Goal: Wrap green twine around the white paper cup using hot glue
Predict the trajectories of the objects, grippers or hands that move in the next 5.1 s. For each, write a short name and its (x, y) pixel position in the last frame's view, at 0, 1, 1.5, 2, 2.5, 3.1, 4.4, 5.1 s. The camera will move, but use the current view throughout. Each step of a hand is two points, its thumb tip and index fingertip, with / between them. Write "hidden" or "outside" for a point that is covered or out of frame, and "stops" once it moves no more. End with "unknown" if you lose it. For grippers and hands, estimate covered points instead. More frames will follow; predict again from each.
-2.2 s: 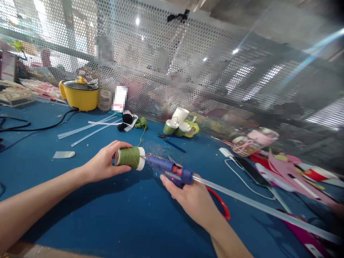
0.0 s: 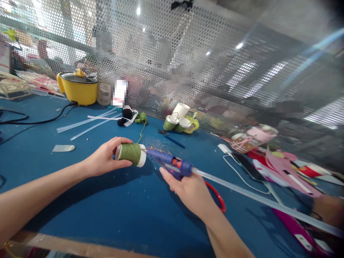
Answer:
white paper cup wrapped in green twine: (132, 154) (130, 152) (129, 151) (130, 153) (132, 155) (134, 158) (133, 154) (139, 169)
blue hot glue gun: (171, 163) (169, 164) (168, 165) (169, 164) (171, 163) (170, 161) (179, 149) (190, 157)
left hand: (131, 162)/(132, 143) (131, 157)/(129, 143) (130, 153)/(128, 143) (130, 160)/(130, 143) (129, 163)/(134, 147) (128, 164)/(137, 151) (130, 162)/(134, 145) (128, 173)/(144, 164)
right hand: (161, 167)/(165, 181) (160, 170)/(164, 182) (160, 171)/(166, 184) (160, 171)/(163, 182) (161, 169)/(162, 181) (162, 167)/(162, 177) (177, 146)/(177, 144) (136, 146)/(135, 154)

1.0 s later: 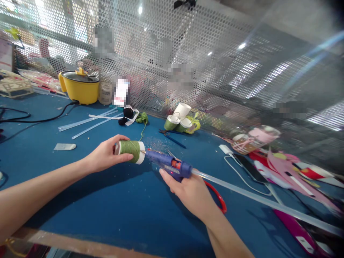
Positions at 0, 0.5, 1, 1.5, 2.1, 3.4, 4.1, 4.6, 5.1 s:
white paper cup wrapped in green twine: (131, 151) (130, 150) (131, 152) (133, 154) (135, 157) (134, 153) (140, 169) (138, 167) (138, 174)
blue hot glue gun: (170, 163) (169, 165) (170, 163) (172, 162) (171, 160) (180, 149) (190, 156) stops
left hand: (131, 156)/(130, 142) (131, 153)/(129, 142) (131, 159)/(131, 142) (129, 163)/(135, 146) (129, 163)/(138, 151) (131, 161)/(135, 144) (129, 172)/(145, 163) (136, 173)/(137, 156) (135, 182)/(139, 163)
right hand: (161, 170)/(164, 182) (161, 171)/(166, 184) (161, 170)/(164, 182) (162, 169)/(163, 180) (162, 167)/(163, 177) (178, 146)/(178, 144) (137, 145)/(136, 153) (161, 135)/(161, 142) (159, 136)/(159, 144)

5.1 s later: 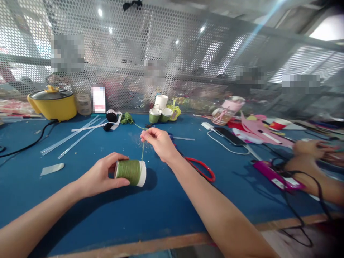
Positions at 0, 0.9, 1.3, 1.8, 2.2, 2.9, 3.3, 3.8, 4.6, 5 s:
white paper cup wrapped in green twine: (131, 173) (133, 172) (133, 171) (132, 168) (130, 164) (121, 150) (123, 153) (121, 154) (129, 168) (131, 171)
left hand: (129, 180)/(130, 162) (129, 183)/(132, 159) (128, 182)/(131, 158) (128, 181)/(129, 157) (127, 177)/(126, 153) (121, 154)/(116, 145) (124, 162)/(118, 146) (123, 162)/(121, 146) (128, 178)/(128, 157) (129, 182)/(133, 155)
right hand: (140, 132)/(143, 139) (135, 141)/(137, 148) (132, 146)/(136, 153) (132, 147)/(137, 153) (131, 148)/(140, 153) (137, 134)/(139, 148) (125, 149)/(130, 153) (134, 135)/(136, 146) (122, 123)/(117, 138) (112, 135)/(116, 152)

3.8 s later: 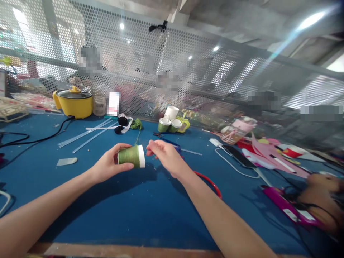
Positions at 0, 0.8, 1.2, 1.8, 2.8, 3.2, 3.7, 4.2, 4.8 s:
white paper cup wrapped in green twine: (132, 157) (138, 172) (140, 176) (135, 166) (130, 155) (130, 155) (130, 155) (130, 156) (132, 157)
blue hot glue gun: (175, 148) (175, 148) (175, 148) (174, 150) (165, 161) (166, 162) (166, 162) (166, 162) (168, 160)
left hand: (134, 166)/(132, 149) (136, 181)/(138, 161) (137, 185)/(143, 160) (135, 176)/(136, 157) (130, 160)/(129, 146) (130, 160)/(129, 146) (130, 160)/(129, 146) (129, 162)/(129, 147) (130, 165)/(133, 151)
right hand: (147, 142)/(146, 152) (139, 129)/(130, 142) (125, 138)/(126, 154) (172, 145)/(170, 143) (158, 170)/(158, 167) (158, 169)/(159, 167) (158, 170)/(159, 166) (159, 170)/(161, 166) (159, 166)/(159, 161)

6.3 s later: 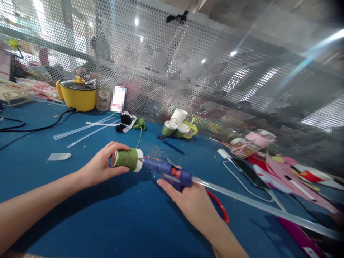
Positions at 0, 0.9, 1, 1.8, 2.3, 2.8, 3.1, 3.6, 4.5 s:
white paper cup wrapped in green twine: (128, 159) (130, 161) (130, 162) (130, 163) (128, 160) (128, 159) (129, 162) (132, 167) (131, 164)
blue hot glue gun: (169, 171) (171, 172) (170, 171) (169, 169) (168, 171) (168, 172) (170, 170) (168, 168) (171, 152)
left hand: (127, 167)/(129, 150) (126, 170)/(131, 154) (126, 171)/(132, 155) (127, 171)/(132, 156) (128, 167)/(127, 151) (128, 167)/(126, 150) (126, 171)/(131, 155) (126, 175)/(134, 163) (128, 173)/(133, 156)
right hand: (160, 177)/(159, 175) (159, 177)/(161, 173) (160, 176)/(161, 173) (159, 175)/(160, 171) (158, 179)/(157, 174) (158, 179)/(158, 173) (160, 177)/(160, 178) (159, 175)/(161, 182) (170, 150)/(175, 158)

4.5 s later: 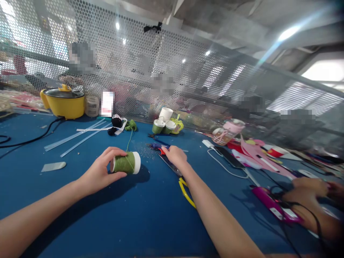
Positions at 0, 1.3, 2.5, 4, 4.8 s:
white paper cup wrapped in green twine: (126, 163) (131, 177) (133, 178) (133, 174) (132, 173)
blue hot glue gun: (162, 148) (167, 154) stops
left hand: (125, 172)/(127, 156) (129, 182)/(131, 165) (128, 189)/(134, 168) (130, 184)/(132, 162) (129, 182)/(129, 161)
right hand: (161, 147)/(166, 153) (143, 145)/(145, 149) (139, 150)/(141, 155) (134, 156)/(139, 160) (134, 153)/(138, 160)

